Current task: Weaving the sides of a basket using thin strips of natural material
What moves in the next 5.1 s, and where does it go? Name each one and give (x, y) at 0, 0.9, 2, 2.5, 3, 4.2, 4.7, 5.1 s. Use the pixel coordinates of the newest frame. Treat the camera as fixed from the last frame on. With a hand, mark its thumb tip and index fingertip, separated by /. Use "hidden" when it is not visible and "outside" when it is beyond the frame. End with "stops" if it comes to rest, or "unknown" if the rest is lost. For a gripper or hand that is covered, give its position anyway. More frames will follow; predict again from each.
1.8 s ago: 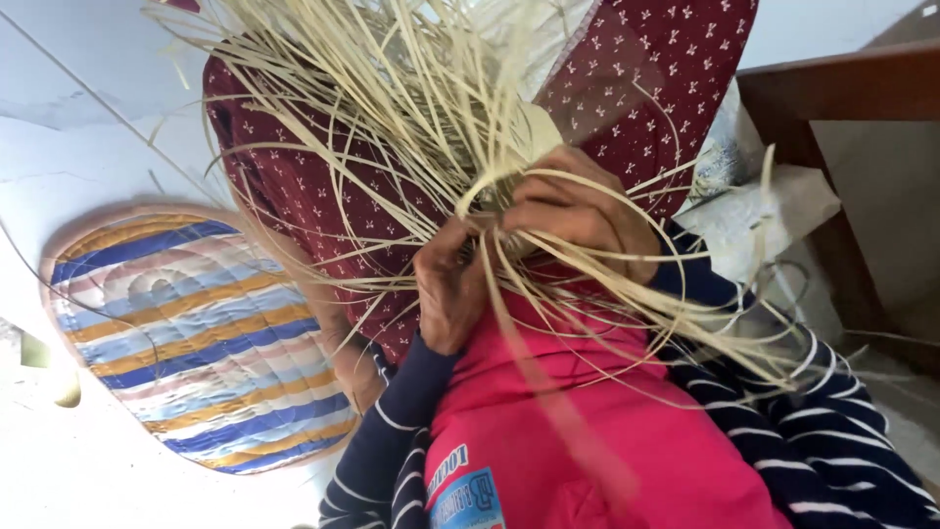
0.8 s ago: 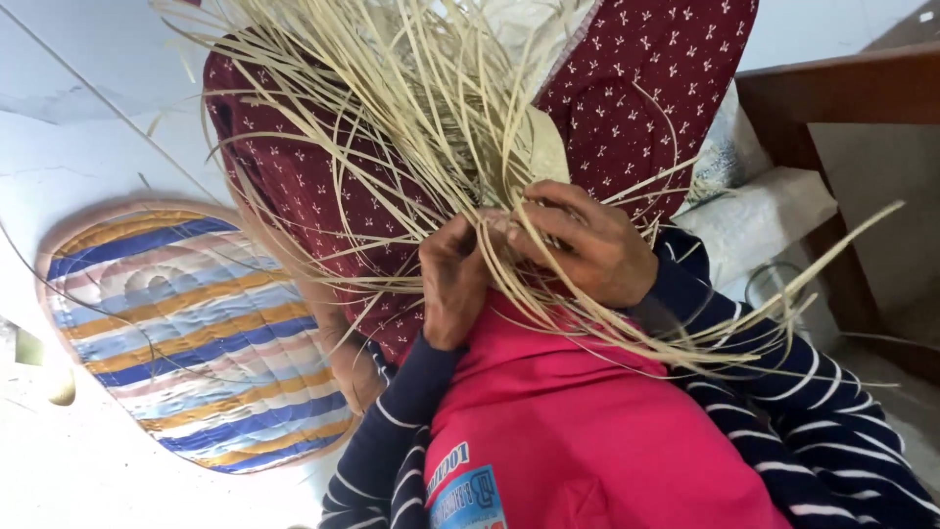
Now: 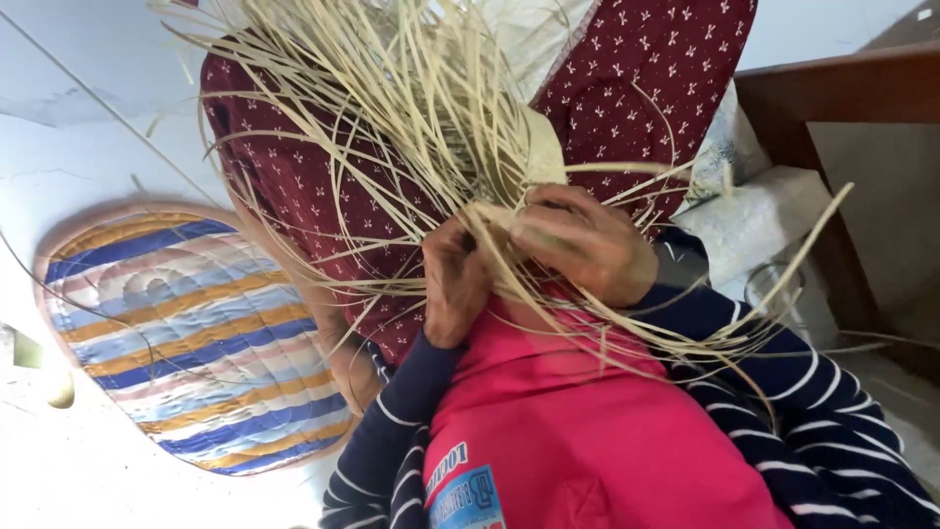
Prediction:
left hand: (510, 220)/(512, 232) (503, 217)/(502, 231) (525, 222)/(517, 223) (514, 201)/(511, 224) (511, 213)/(506, 220) (531, 205)/(523, 210) (521, 191)/(514, 200) (517, 173)/(487, 163)
right hand: (523, 249)/(522, 234) (520, 235)/(524, 233) (524, 217)/(505, 192) (534, 225)/(524, 211) (535, 214)/(517, 196) (523, 194)/(514, 186) (540, 207)/(541, 212) (678, 298)/(652, 264)

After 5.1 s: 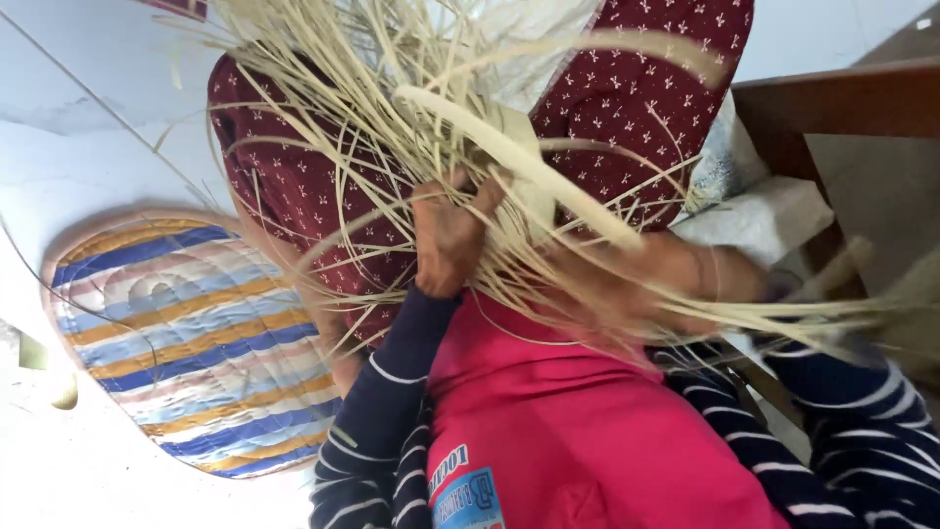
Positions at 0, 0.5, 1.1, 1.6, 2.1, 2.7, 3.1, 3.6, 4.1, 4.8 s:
partly woven straw basket with loose strips: (479, 165) (490, 164) (489, 165) (498, 166) (496, 167) (498, 164) (501, 166) (507, 168) (514, 166) (530, 174)
left hand: (512, 177)/(483, 168) (521, 174)/(503, 178) (526, 182)/(514, 171) (534, 187)/(484, 219) (534, 191)/(519, 203) (549, 194)/(535, 185) (549, 199)/(547, 208) (553, 198)/(543, 212) (558, 197)/(530, 192) (560, 200)/(548, 187)
right hand: (678, 298)/(650, 265) (662, 333)/(608, 303) (531, 188)/(518, 174) (833, 16)/outside (558, 162)/(538, 159) (559, 185)/(557, 174) (549, 170)/(551, 156) (566, 192)/(564, 173) (590, 222)/(581, 222) (475, 327)/(490, 329)

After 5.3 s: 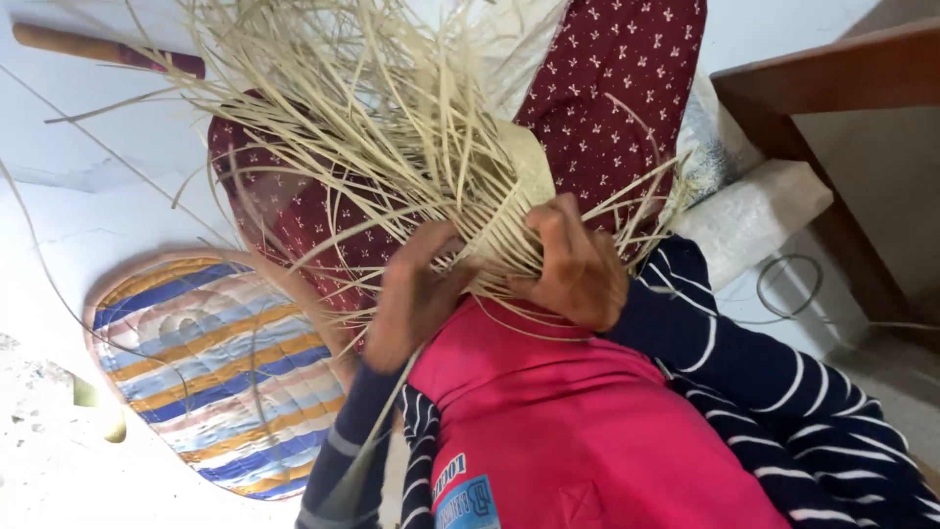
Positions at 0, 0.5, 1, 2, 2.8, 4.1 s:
left hand: (486, 255)/(469, 221) (506, 211)/(496, 211) (473, 261)/(478, 268) (481, 241)/(479, 252) stops
right hand: (501, 267)/(534, 222) (489, 271)/(527, 245) (500, 269)/(532, 242) (502, 248)/(542, 252) (514, 217)/(507, 209) (475, 237)/(475, 236)

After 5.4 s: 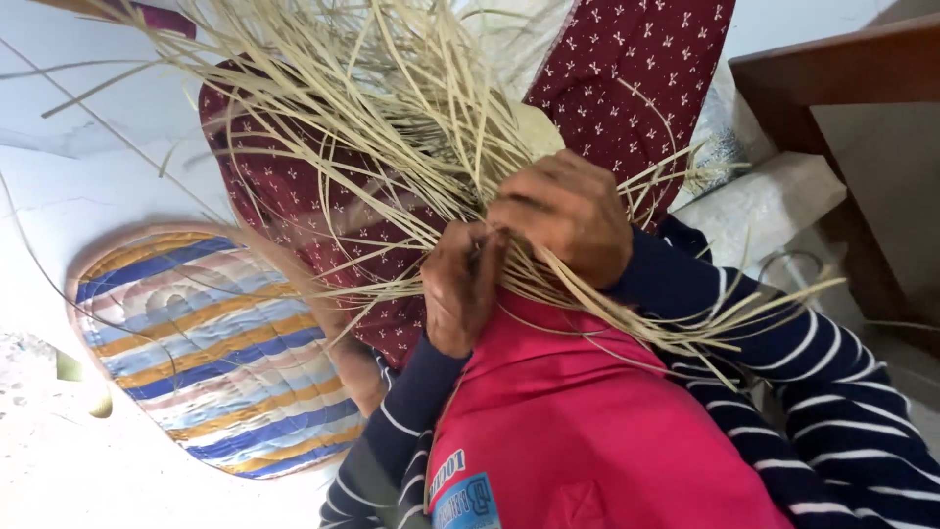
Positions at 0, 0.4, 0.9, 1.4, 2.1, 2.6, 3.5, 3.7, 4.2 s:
left hand: (503, 232)/(501, 243) (496, 229)/(504, 239) (500, 228)/(496, 251) (502, 232)/(502, 242) (511, 234)/(511, 227) (507, 220)/(508, 242) (509, 218)/(507, 252) (516, 223)/(518, 237) (508, 222)/(517, 225)
right hand: (496, 214)/(495, 214) (502, 225)/(503, 216) (495, 226)/(501, 228) (509, 226)/(502, 204) (502, 221)/(506, 203) (524, 230)/(515, 222) (519, 235)/(512, 232) (508, 225)/(510, 207) (534, 232)/(523, 170)

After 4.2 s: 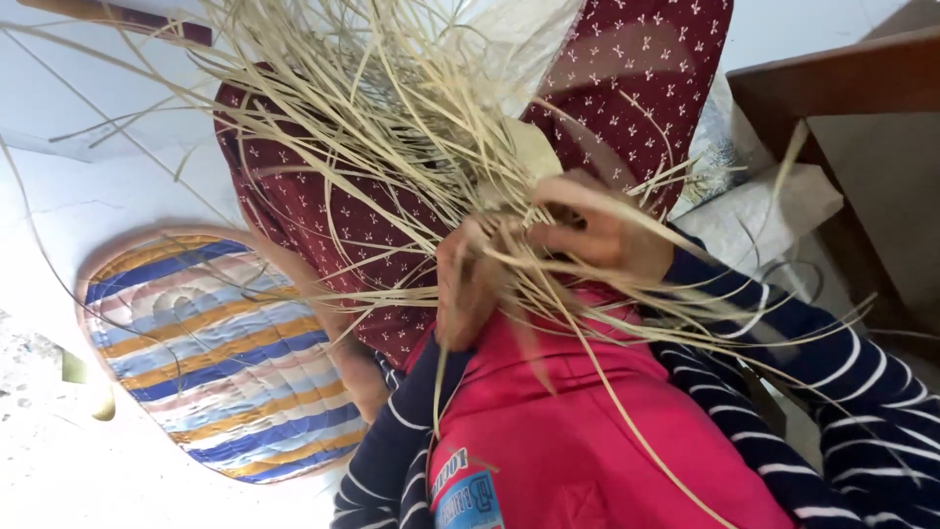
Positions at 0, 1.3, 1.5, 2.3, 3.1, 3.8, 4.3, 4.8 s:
left hand: (511, 231)/(519, 235) (505, 218)/(508, 218) (515, 229)/(508, 217) (496, 237)/(519, 222) (514, 215)/(513, 230) (520, 212)/(517, 223) (515, 207)/(515, 223) (515, 194)/(496, 191)
right hand: (536, 241)/(526, 180) (527, 250)/(520, 232) (524, 222)/(526, 205) (530, 238)/(528, 226) (527, 206)/(516, 204) (508, 201)/(507, 198) (519, 179)/(514, 182) (586, 308)/(565, 331)

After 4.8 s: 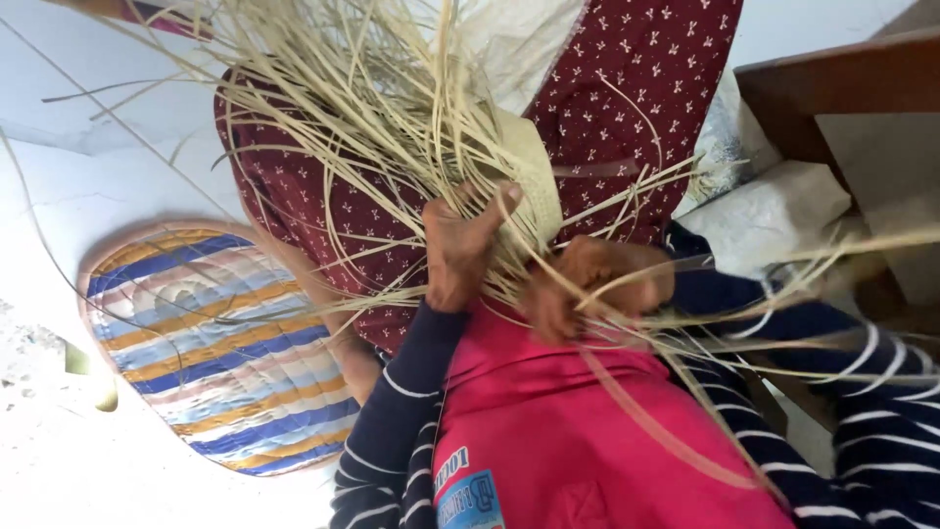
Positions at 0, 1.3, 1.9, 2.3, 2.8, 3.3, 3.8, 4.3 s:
left hand: (517, 191)/(497, 188) (497, 161)/(476, 155) (526, 189)/(492, 184) (527, 196)/(495, 191) (533, 201)/(528, 196) (537, 189)/(529, 205) (534, 189)/(527, 195) (551, 196)/(535, 188)
right hand: (586, 307)/(565, 330) (505, 258)/(531, 230) (537, 189)/(508, 174) (539, 194)/(527, 188) (678, 75)/(673, 55) (560, 171)/(536, 166) (558, 192)/(535, 185) (559, 176)/(550, 176)

